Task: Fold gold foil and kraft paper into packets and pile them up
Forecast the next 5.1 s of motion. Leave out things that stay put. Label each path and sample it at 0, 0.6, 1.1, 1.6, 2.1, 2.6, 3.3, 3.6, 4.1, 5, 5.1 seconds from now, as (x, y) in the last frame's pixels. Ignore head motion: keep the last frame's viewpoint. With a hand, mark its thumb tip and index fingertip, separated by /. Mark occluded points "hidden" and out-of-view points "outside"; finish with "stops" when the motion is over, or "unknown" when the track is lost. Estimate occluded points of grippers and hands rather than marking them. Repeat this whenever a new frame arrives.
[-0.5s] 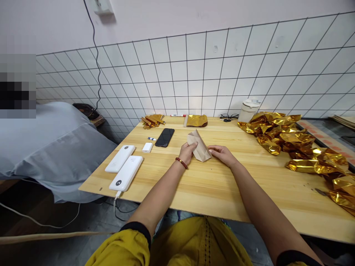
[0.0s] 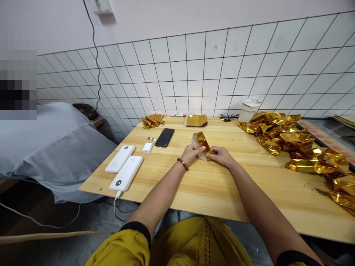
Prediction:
gold foil sheet with kraft paper backing: (201, 145) (199, 144) (207, 140) (210, 144) (204, 143) (202, 144) (204, 145) (204, 146) (204, 148) (206, 144) (207, 144)
left hand: (204, 146)/(203, 146) (202, 144)/(201, 144) (210, 154)/(208, 151) (204, 148)/(202, 146) (200, 142)/(199, 143) (198, 141)/(197, 144) (199, 143)/(198, 145) (197, 145)/(195, 143) (196, 144)/(195, 143) (203, 147)/(199, 142) (205, 149)/(202, 143)
right hand: (206, 155)/(209, 156) (208, 152)/(206, 150) (209, 151)/(209, 151) (211, 149)/(212, 149) (211, 147)/(210, 150) (210, 149)/(208, 146) (212, 149)/(210, 146) (213, 149)/(209, 144) (212, 150)/(209, 147) (214, 145)/(212, 141) (215, 145)/(213, 143)

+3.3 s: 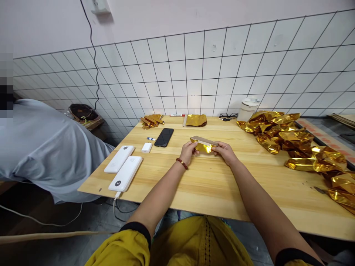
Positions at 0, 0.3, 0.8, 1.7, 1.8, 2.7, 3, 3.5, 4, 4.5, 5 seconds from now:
left hand: (199, 142)/(197, 145) (196, 145)/(195, 143) (195, 144)/(195, 143) (203, 146)/(199, 141) (205, 149)/(201, 143) (201, 142)/(197, 145) (197, 139)/(196, 143) (196, 138)/(196, 142) (198, 142)/(198, 140) (199, 142)/(199, 139) (204, 147)/(206, 142)
right hand: (212, 148)/(210, 146) (212, 149)/(208, 143) (212, 149)/(209, 146) (214, 145)/(212, 140) (215, 145)/(213, 142) (215, 141)/(215, 145) (215, 141)/(216, 147) (215, 141)/(214, 146) (214, 144)/(211, 140) (213, 144)/(212, 137) (213, 145)/(215, 137)

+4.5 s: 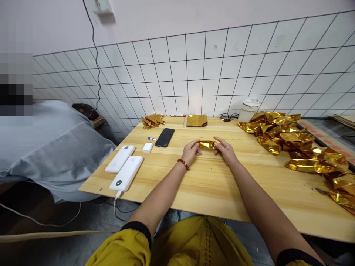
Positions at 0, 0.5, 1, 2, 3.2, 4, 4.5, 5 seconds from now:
gold foil sheet with kraft paper backing: (207, 145) (211, 144) (215, 142) (215, 145) (211, 145) (207, 146) (197, 144) (207, 145)
left hand: (199, 143)/(200, 139) (205, 148)/(206, 142) (206, 149)/(209, 143) (211, 153)/(213, 146) (204, 143)/(205, 142) (201, 143)/(201, 139) (203, 147)/(199, 139) (200, 145)/(200, 143)
right hand: (214, 144)/(213, 137) (214, 145)/(216, 138) (218, 145)/(221, 136) (217, 144)/(217, 139) (219, 140)/(214, 139) (213, 145)/(210, 141) (206, 149)/(202, 142) (211, 145)/(211, 138)

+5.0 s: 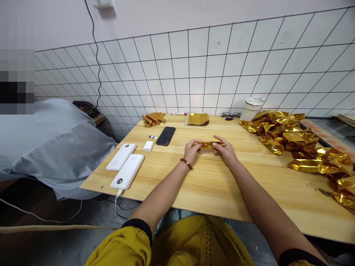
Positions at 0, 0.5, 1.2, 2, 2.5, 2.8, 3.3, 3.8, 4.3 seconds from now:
left hand: (202, 144)/(202, 142) (208, 147)/(209, 146) (212, 151)/(208, 140) (202, 139)/(202, 143) (204, 140)/(203, 143) (206, 143)/(204, 144) (204, 142)/(200, 137) (202, 141)/(202, 135) (200, 139)/(201, 133)
right hand: (213, 144)/(213, 137) (217, 145)/(213, 139) (221, 139)/(214, 142) (215, 142)/(217, 147) (213, 143)/(213, 144) (215, 142)/(213, 143) (216, 141)/(213, 142) (216, 141)/(211, 139) (215, 141)/(210, 139)

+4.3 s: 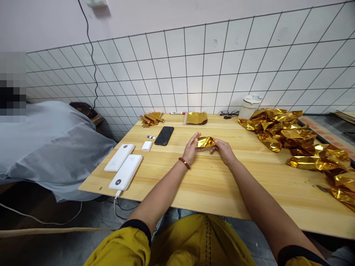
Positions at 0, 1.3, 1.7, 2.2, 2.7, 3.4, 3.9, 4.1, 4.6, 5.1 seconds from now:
gold foil sheet with kraft paper backing: (205, 142) (204, 143) (204, 143) (205, 146) (205, 145) (201, 142) (196, 145) (196, 144) (200, 141) (205, 143)
left hand: (198, 138)/(199, 132) (197, 137)/(199, 136) (204, 143)/(201, 135) (203, 145)/(205, 142) (202, 143)/(204, 140) (207, 147)/(201, 135) (194, 141)/(191, 134) (191, 139)/(189, 134) (205, 146)/(205, 142) (201, 142)/(200, 138)
right hand: (214, 140)/(208, 138) (209, 144)/(207, 138) (211, 144)/(209, 138) (208, 144)/(208, 143) (210, 148)/(208, 143) (207, 147)/(205, 145) (205, 152)/(202, 151) (206, 150)/(202, 147) (205, 148)/(203, 144) (211, 142)/(211, 141)

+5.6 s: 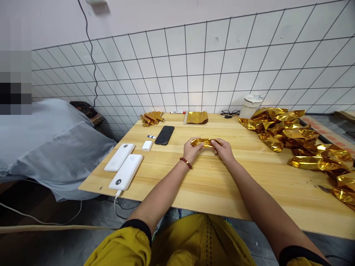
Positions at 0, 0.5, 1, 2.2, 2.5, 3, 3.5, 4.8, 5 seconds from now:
left hand: (205, 143)/(200, 138) (200, 144)/(194, 132) (203, 145)/(202, 138) (207, 146)/(204, 140) (203, 143)/(200, 139) (203, 142)/(200, 136) (201, 146)/(201, 139) (204, 143)/(204, 138) (206, 144)/(206, 139)
right hand: (211, 141)/(211, 143) (209, 145)/(210, 136) (209, 145)/(212, 138) (211, 143)/(212, 139) (208, 148)/(209, 138) (211, 141)/(209, 141) (210, 146)/(209, 140) (214, 139)/(211, 137) (216, 138)/(212, 137)

